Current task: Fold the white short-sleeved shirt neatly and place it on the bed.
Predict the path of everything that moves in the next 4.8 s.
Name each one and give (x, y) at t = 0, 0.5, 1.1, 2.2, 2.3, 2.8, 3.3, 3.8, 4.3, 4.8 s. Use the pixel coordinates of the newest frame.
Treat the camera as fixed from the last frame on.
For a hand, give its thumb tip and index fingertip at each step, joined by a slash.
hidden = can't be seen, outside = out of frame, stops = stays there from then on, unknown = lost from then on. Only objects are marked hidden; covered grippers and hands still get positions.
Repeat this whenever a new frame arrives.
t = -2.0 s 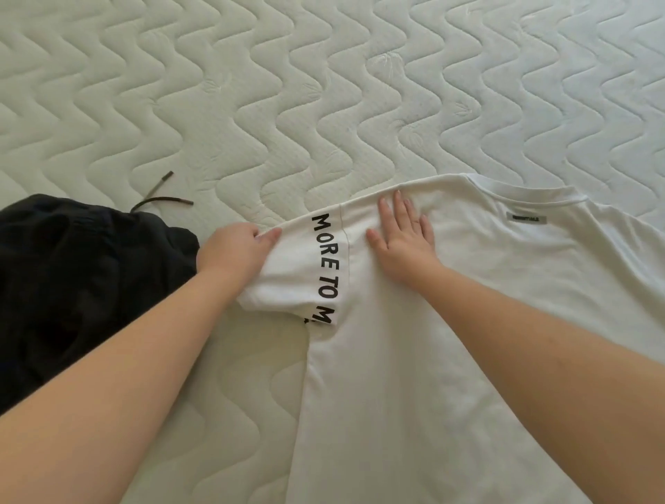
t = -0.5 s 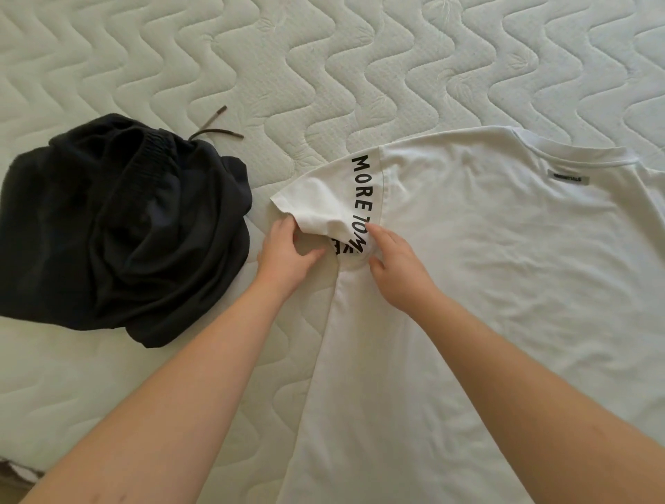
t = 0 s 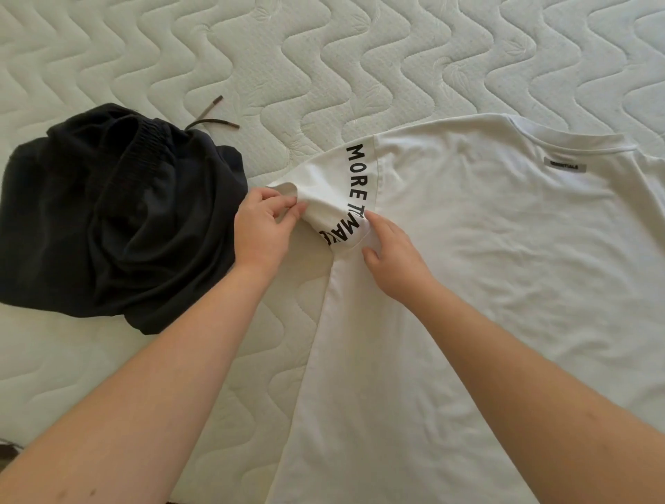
white short-sleeved shirt with black lettering: (519, 327) (515, 331) (519, 341) (527, 316) (524, 311) (527, 296) (520, 299) (511, 322) (515, 331) (587, 355)
left hand: (303, 202)/(297, 201) (301, 236)/(294, 252) (304, 264)/(285, 256) (397, 197)/(398, 160) (395, 198)/(397, 159) (388, 202)/(385, 162) (348, 150)/(338, 130) (301, 251)/(296, 257) (328, 360)/(322, 364) (443, 403)/(436, 392)
right hand: (371, 248)/(367, 210) (365, 254)/(360, 220) (382, 258)/(374, 235) (430, 175)/(443, 142) (427, 164)/(446, 131) (423, 159)/(440, 127) (425, 160)/(438, 128) (356, 186)/(374, 172) (355, 211)/(351, 201) (488, 213)/(482, 208)

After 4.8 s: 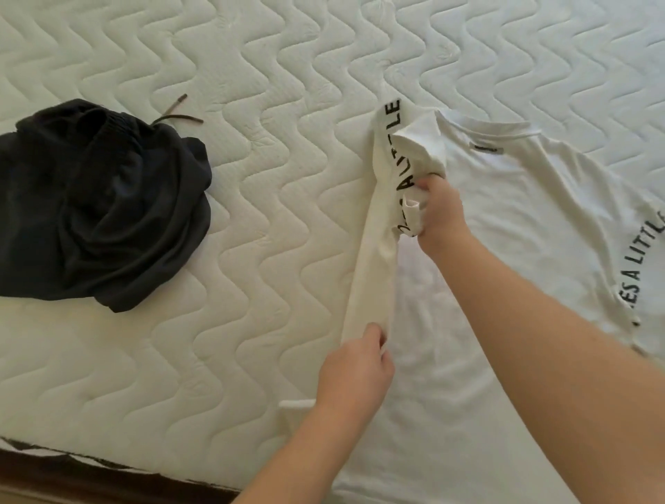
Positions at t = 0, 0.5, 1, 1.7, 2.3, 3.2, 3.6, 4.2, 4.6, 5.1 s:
white short-sleeved shirt with black lettering: (494, 291) (492, 295) (494, 310) (495, 314) (495, 322) (489, 312) (494, 304) (489, 295) (484, 294) (481, 288)
left hand: (386, 346)/(381, 339) (380, 383)/(371, 370) (411, 418)/(410, 419) (344, 438)/(336, 434) (351, 498)/(342, 478) (333, 455)/(324, 459) (338, 409)/(322, 421) (375, 174)/(371, 155) (379, 136)/(370, 131) (392, 127)/(385, 119)
right hand: (416, 185)/(411, 181) (430, 204)/(453, 204) (469, 267)/(482, 269) (399, 444)/(406, 436) (391, 460)/(387, 445) (385, 472)/(394, 480) (404, 393)/(423, 419) (438, 207)/(442, 197) (441, 173)/(455, 160) (450, 189)/(469, 184)

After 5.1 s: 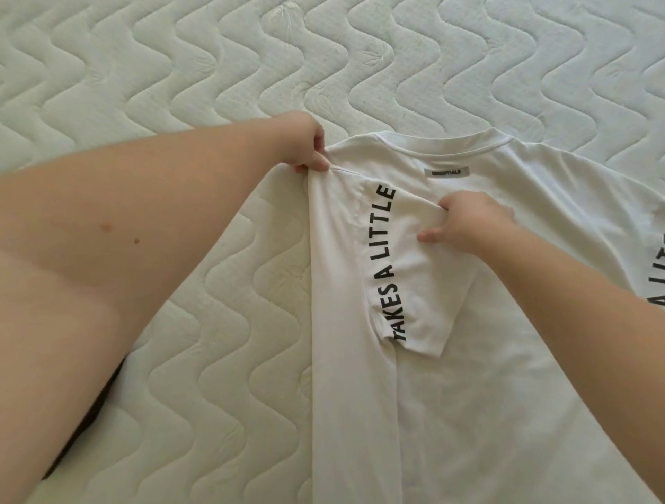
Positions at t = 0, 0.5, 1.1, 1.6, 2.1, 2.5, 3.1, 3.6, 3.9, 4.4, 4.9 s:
white short-sleeved shirt with black lettering: (473, 358) (476, 359) (477, 370) (477, 367) (479, 370) (476, 369) (472, 364) (476, 364) (476, 381) stops
left hand: (327, 167)/(317, 158) (363, 170)/(353, 174) (362, 249)/(348, 241) (368, 186)/(360, 179) (372, 262)/(359, 267) (350, 261)/(332, 238) (378, 221)/(376, 179) (364, 251)/(354, 210) (302, 407)/(294, 401) (317, 481)/(327, 497) outside
right hand: (414, 232)/(436, 220) (449, 252)/(448, 237) (388, 321)/(399, 288) (405, 282)/(428, 289) (423, 325)/(435, 318) (435, 349)/(426, 309) (382, 323)/(395, 284) (374, 325)/(390, 279) (401, 396)/(421, 369) outside outside

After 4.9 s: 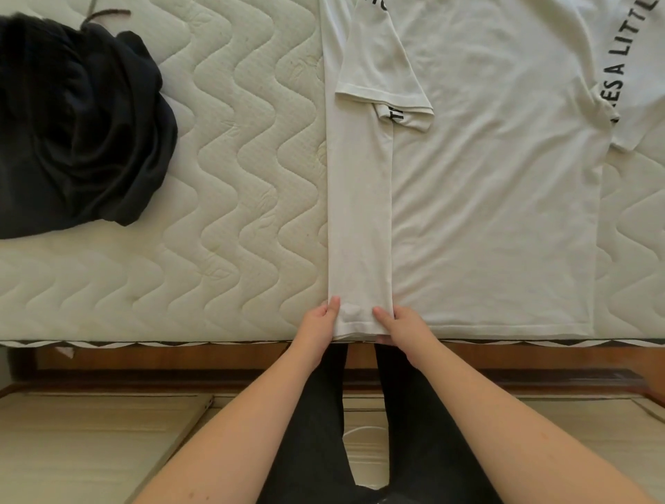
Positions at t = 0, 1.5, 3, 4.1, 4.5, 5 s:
white short-sleeved shirt with black lettering: (457, 140) (478, 156) (511, 91) (456, 122) (445, 135) (452, 121)
left hand: (339, 298)/(346, 306) (597, 3)/outside outside outside (507, 2)/(475, 6) outside/(453, 7)
right hand: (372, 307)/(370, 311) (646, 113)/outside (627, 27)/outside (502, 105)/(505, 80) (496, 143)/(510, 102) (504, 102)/(508, 98)

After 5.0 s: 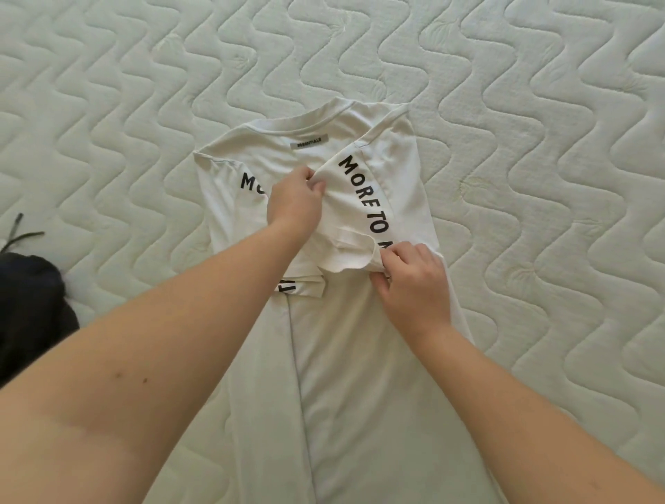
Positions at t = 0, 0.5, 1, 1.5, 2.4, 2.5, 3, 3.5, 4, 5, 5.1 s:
white short-sleeved shirt with black lettering: (338, 291) (332, 295) (338, 297) (341, 310) (339, 317) (337, 315) (334, 316) (329, 314) (332, 306) stops
left hand: (317, 179)/(317, 185) (334, 171)/(327, 169) (382, 148)/(371, 135) (416, 294)/(422, 258) (407, 348)/(397, 352) (418, 371)/(408, 366) (413, 419)/(404, 419) (400, 403)/(390, 397) (397, 284)/(385, 276) (348, 153)/(333, 160) (340, 148)/(329, 151)
right hand: (381, 270)/(384, 265) (385, 298)/(376, 283) (425, 330)/(410, 289) (477, 419)/(473, 388) outside outside/(465, 500) outside/(485, 495) (462, 483)/(492, 472) (430, 335)/(451, 319) (403, 184)/(419, 180) (400, 175)/(415, 178)

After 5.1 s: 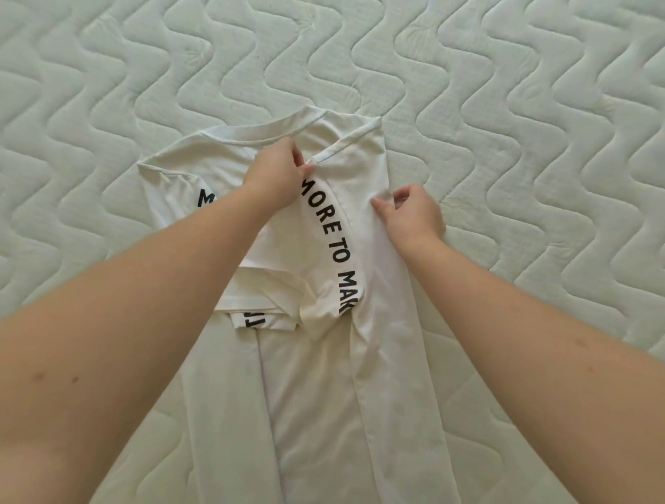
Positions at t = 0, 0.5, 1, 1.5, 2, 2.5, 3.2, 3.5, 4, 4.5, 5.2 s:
white short-sleeved shirt with black lettering: (303, 335) (301, 336) (305, 333) (304, 334) (300, 331) (303, 327) (306, 333) (308, 340) (308, 356) (301, 348) (296, 350)
left hand: (312, 163)/(299, 166) (364, 128)/(349, 123) (383, 126)/(371, 131) (363, 133)/(361, 140) (362, 135)/(356, 124) (358, 337)/(350, 348) (392, 386)/(382, 375) (403, 472)/(392, 457) outside (265, 471)/(258, 457) outside
right hand: (377, 194)/(392, 196) (373, 195)/(387, 202) (376, 197)/(387, 208) (396, 195)/(392, 213) (379, 203)/(388, 205) (386, 251)/(399, 262) (420, 429)/(434, 436) (432, 501)/(439, 480) outside (371, 476)/(380, 437) outside

